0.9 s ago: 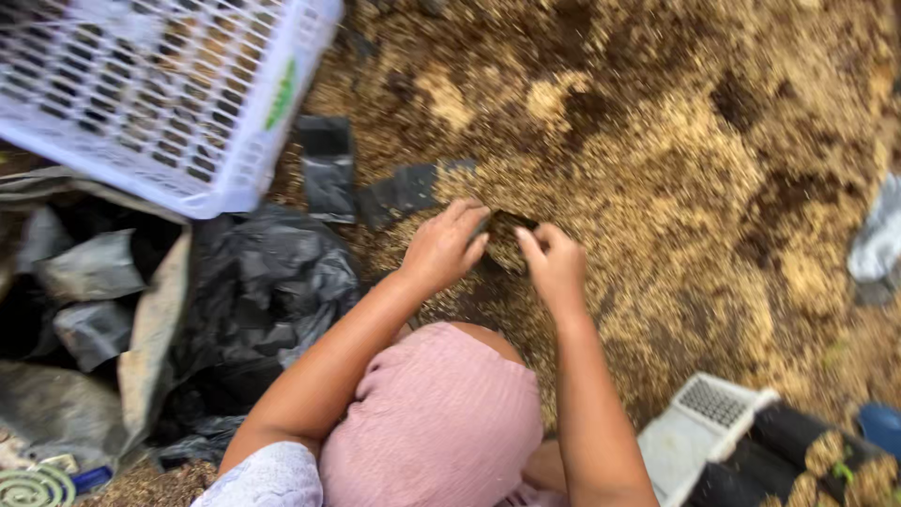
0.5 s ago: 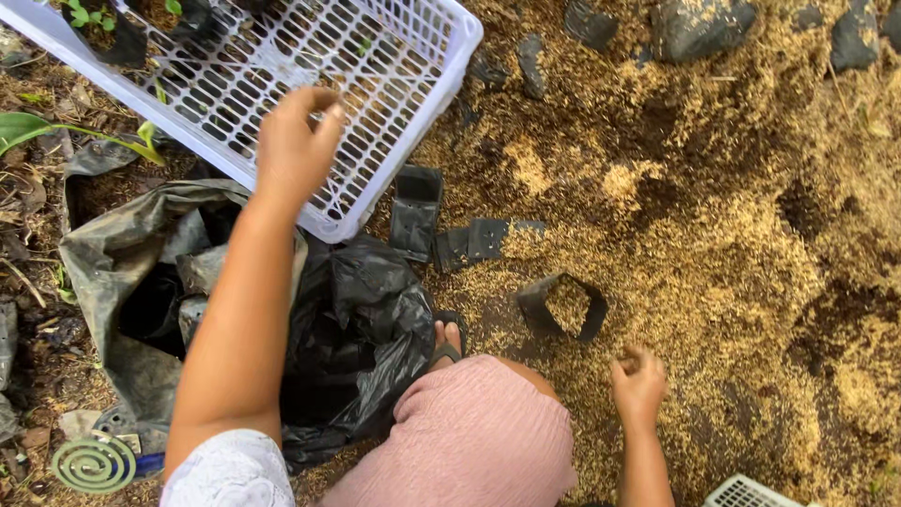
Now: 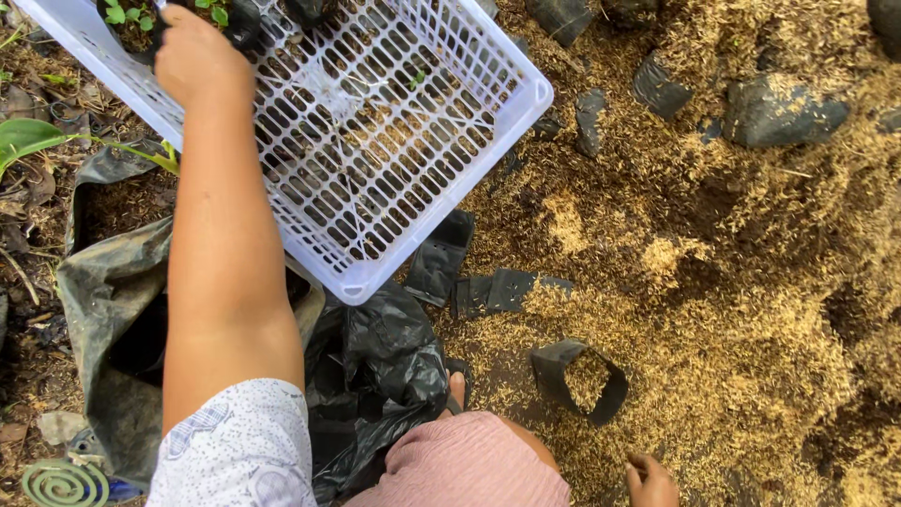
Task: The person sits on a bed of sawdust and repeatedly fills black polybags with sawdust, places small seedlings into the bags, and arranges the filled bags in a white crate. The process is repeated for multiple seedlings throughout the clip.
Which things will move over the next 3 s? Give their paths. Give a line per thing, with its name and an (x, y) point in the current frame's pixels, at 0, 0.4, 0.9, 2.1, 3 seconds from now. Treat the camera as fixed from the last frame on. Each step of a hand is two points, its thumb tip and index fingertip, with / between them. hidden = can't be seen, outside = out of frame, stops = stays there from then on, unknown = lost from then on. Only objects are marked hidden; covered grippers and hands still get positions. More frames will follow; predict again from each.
green seedling in small black bag: (138, 28) (143, 12) (403, 191) outside outside
left hand: (224, 47)/(169, 13) (156, 13)/(161, 19) (332, 234)/(332, 238) outside outside
right hand: (624, 457)/(630, 448) (622, 450)/(628, 441) (649, 461)/(652, 445) outside outside

